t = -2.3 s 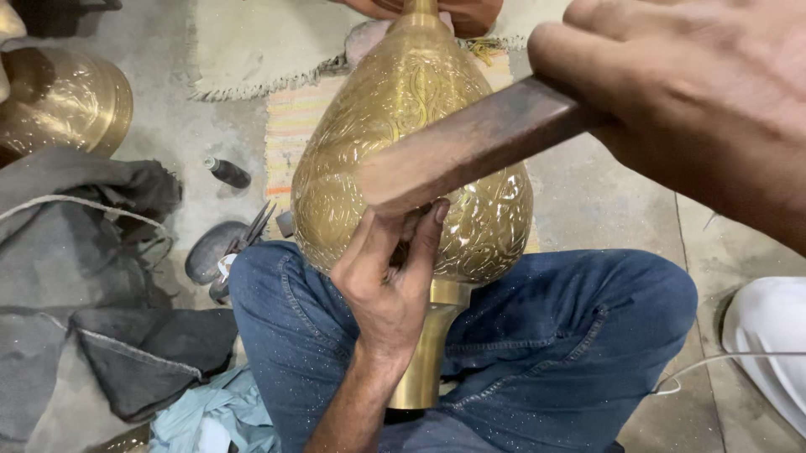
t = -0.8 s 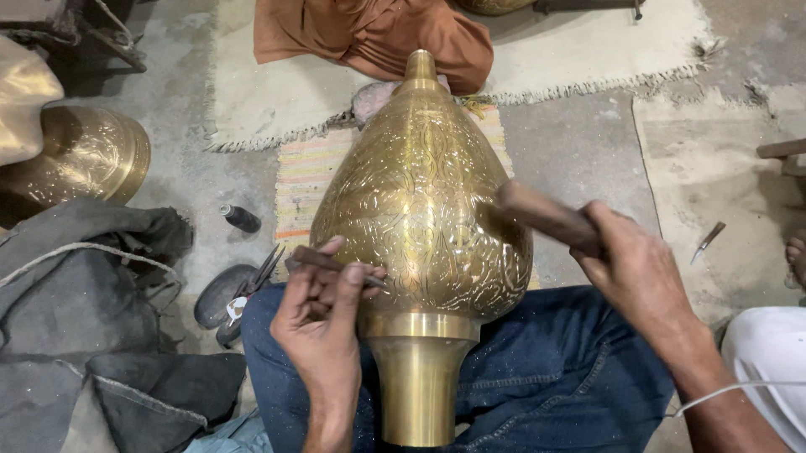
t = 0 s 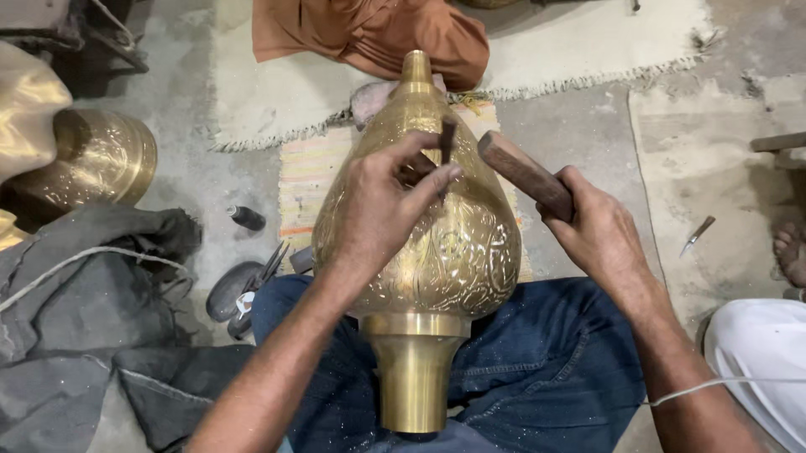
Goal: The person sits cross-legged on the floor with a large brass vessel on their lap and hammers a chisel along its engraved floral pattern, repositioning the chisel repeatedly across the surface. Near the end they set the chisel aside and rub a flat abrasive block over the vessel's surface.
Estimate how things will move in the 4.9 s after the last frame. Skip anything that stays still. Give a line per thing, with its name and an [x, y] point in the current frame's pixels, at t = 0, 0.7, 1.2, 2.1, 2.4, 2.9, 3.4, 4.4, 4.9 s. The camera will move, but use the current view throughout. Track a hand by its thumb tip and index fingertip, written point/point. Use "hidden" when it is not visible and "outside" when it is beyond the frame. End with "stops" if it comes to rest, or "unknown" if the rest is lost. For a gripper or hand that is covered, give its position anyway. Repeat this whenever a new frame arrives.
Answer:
wooden mallet stick: [539, 184] [541, 139] [616, 74] [550, 131] [538, 133] [552, 137] [560, 128] [594, 120] [606, 107]
dark metal chisel: [447, 154] [475, 162] [474, 164] [478, 163] [478, 166] [482, 164] stops
left hand: [452, 170]/[446, 141] [475, 176]/[468, 156] [475, 178]/[469, 157] [482, 179]/[473, 160] [482, 182]/[468, 173] [486, 180]/[479, 158] [485, 182]/[479, 161] [489, 178]/[485, 156] [487, 183]/[483, 164]
right hand: [546, 212]/[557, 193] [554, 157]/[558, 133] [570, 97]/[590, 91] [560, 151]/[553, 125] [558, 149]/[562, 125] [561, 150]/[567, 130] [575, 151]/[580, 125] [563, 153]/[584, 138] [562, 149]/[577, 140]

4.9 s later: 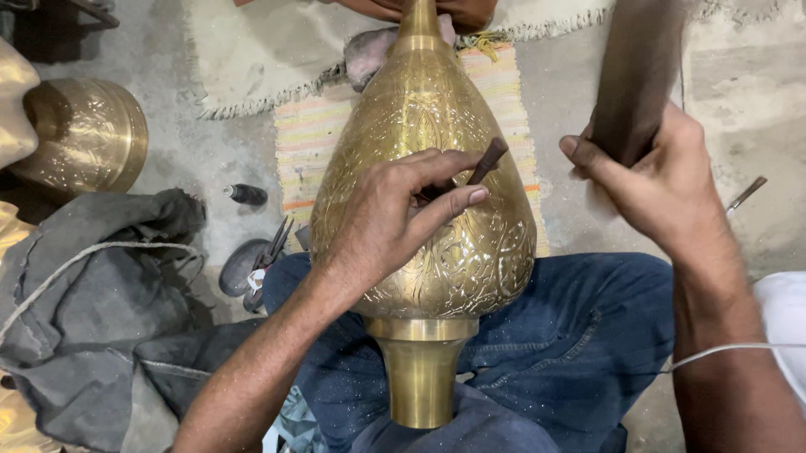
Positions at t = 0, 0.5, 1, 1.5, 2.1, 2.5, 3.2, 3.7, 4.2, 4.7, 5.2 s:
wooden mallet stick: [632, 94] [634, 106] [557, 144] [514, 69] [521, 79] [513, 57] [527, 89] [607, 34] [566, 31] [524, 109] [485, 83]
dark metal chisel: [479, 175] [478, 177] [422, 168] [420, 190] [422, 186] [425, 182] [429, 183] [426, 188] [426, 186] [412, 201] [417, 198]
left hand: [476, 202]/[474, 172] [477, 204]/[475, 170] [435, 184]/[425, 153] [429, 200]/[413, 178] [431, 200]/[419, 181] [433, 197]/[420, 173] [439, 195]/[424, 172] [436, 200]/[418, 172] [436, 200]/[418, 173] [421, 210]/[413, 200] [426, 210]/[417, 200]
right hand: [572, 148]/[593, 135] [582, 166]/[613, 141] [575, 180]/[586, 153] [552, 98]/[554, 49] [532, 98]/[549, 65] [544, 85]/[545, 41] [554, 98]/[557, 66] [556, 34]/[569, 37] [543, 104]/[565, 68] [557, 102]/[544, 85] [519, 78]/[472, 25]

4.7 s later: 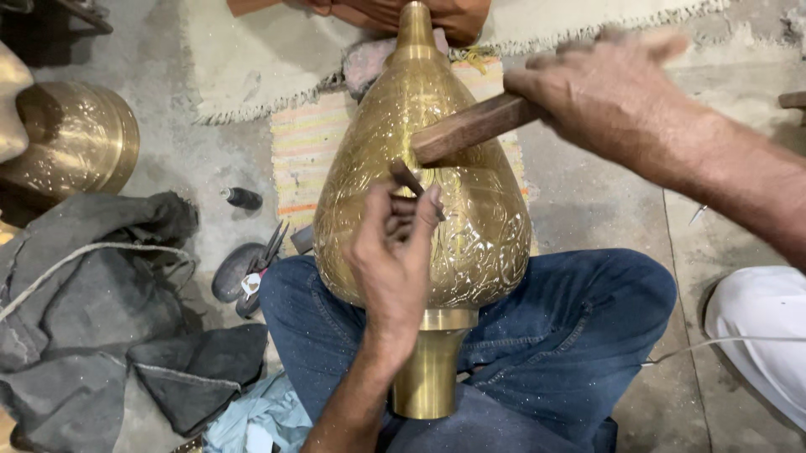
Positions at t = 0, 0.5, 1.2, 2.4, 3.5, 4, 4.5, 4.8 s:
wooden mallet stick: [516, 109] [486, 80] [475, 107] [519, 44] [496, 110] [496, 109] [497, 107] [506, 63]
right hand: [547, 103]/[535, 88] [516, 76]/[476, 28] [501, 97]/[505, 76] [517, 108]/[532, 73] [533, 112]/[541, 93] [532, 105]/[533, 84] [537, 109]/[551, 85] [527, 102]/[524, 86]

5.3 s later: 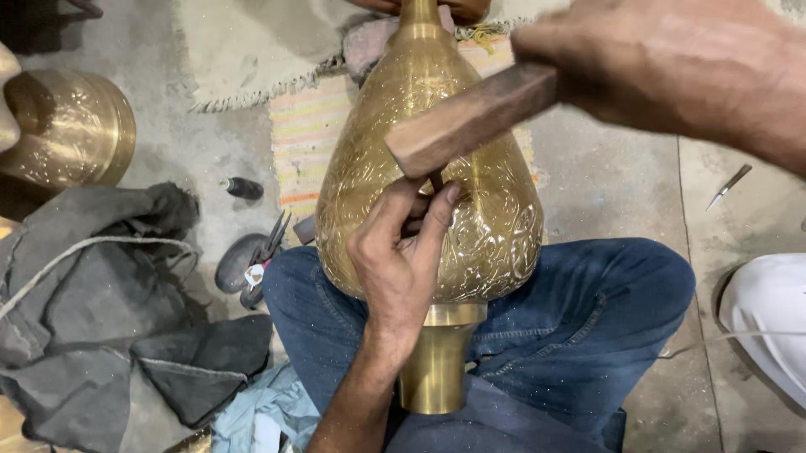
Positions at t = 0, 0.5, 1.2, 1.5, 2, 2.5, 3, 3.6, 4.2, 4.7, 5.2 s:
wooden mallet stick: [510, 98] [511, 99] [511, 105] [530, 106] [529, 135] [542, 46] outside outside [546, 75] [542, 82] [543, 89]
dark metal chisel: [438, 185] [440, 184] [440, 183] [442, 181] [454, 165] [461, 168] [462, 166] [461, 166] [465, 164] stops
left hand: [449, 194]/[434, 175] [448, 192]/[430, 167] [452, 196]/[434, 174] [454, 202]/[435, 182] [464, 179]/[447, 149] [475, 181]/[451, 149] [474, 178]/[452, 149] [475, 179]/[451, 153] [477, 177]/[455, 145] [475, 177]/[451, 149] [480, 178]/[457, 142]
right hand: [552, 91]/[568, 78] [551, 97]/[569, 69] [556, 112]/[565, 89] [572, 108]/[584, 73] [554, 146]/[560, 124] [583, 34]/[595, 4] [573, 25]/[602, 3] [577, 50]/[577, 29] [570, 69]/[579, 34] [577, 77]/[576, 39] [571, 90]/[582, 54]

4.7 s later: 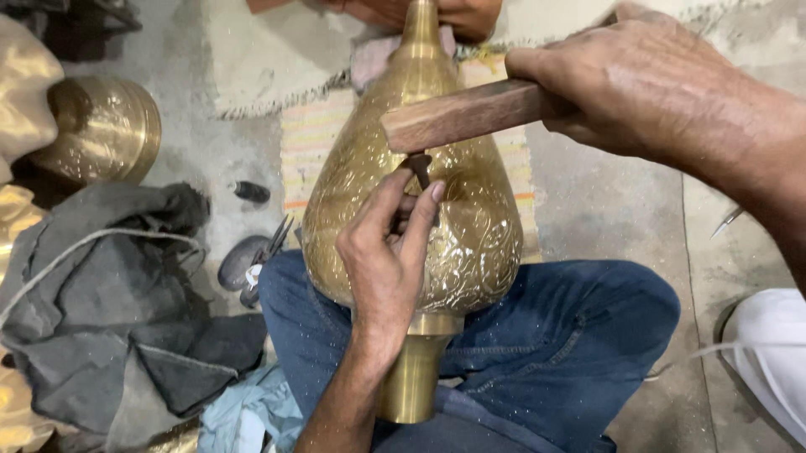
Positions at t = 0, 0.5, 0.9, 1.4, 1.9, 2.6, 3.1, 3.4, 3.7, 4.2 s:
wooden mallet stick: [506, 106] [503, 112] [538, 46] [547, 54] [547, 76] [563, 70] [592, 70] [577, 77] [527, 134] [531, 138]
left hand: [433, 192]/[413, 165] [435, 193]/[415, 159] [435, 199]/[413, 171] [438, 200]/[420, 166] [436, 197]/[418, 165] [439, 200]/[422, 161] [439, 201]/[425, 166] [440, 198]/[424, 165] [439, 201]/[427, 170] [440, 201]/[429, 172]
right hand: [538, 102]/[536, 67] [530, 114]/[538, 81] [523, 110]/[531, 72] [536, 122]/[532, 86] [541, 134]/[547, 103] [540, 134]/[557, 108] [548, 133]/[565, 115] [554, 149]/[562, 118] [547, 156]/[546, 119] [553, 157]/[559, 118]

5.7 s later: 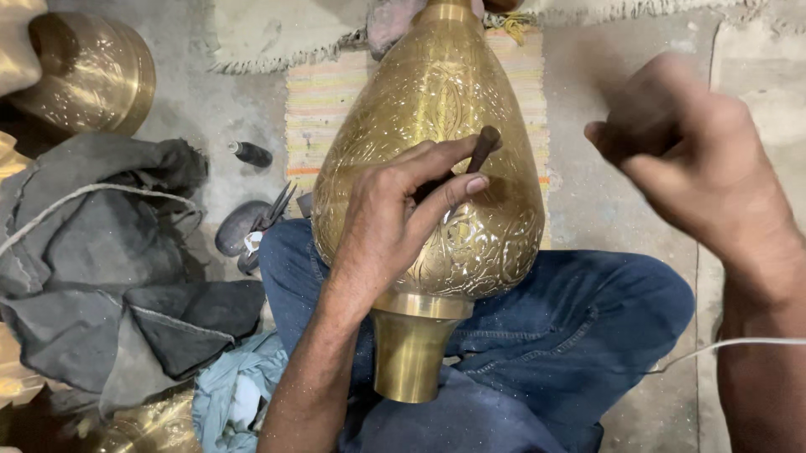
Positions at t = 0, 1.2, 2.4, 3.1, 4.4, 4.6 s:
wooden mallet stick: [633, 113] [596, 156] [700, 122] [615, 168] [612, 168] [711, 145]
dark metal chisel: [472, 169] [443, 145] [517, 161] [519, 162] stops
left hand: [478, 188]/[476, 150] [449, 162]/[446, 123] [512, 179]/[524, 141] [515, 182]/[526, 147] [530, 178]/[542, 142] [522, 177]/[530, 146]
right hand: [591, 146]/[611, 125] [610, 177]/[628, 155] [627, 146]/[648, 137] [618, 190]/[632, 180] [611, 193]/[626, 181] [619, 186]/[634, 179]

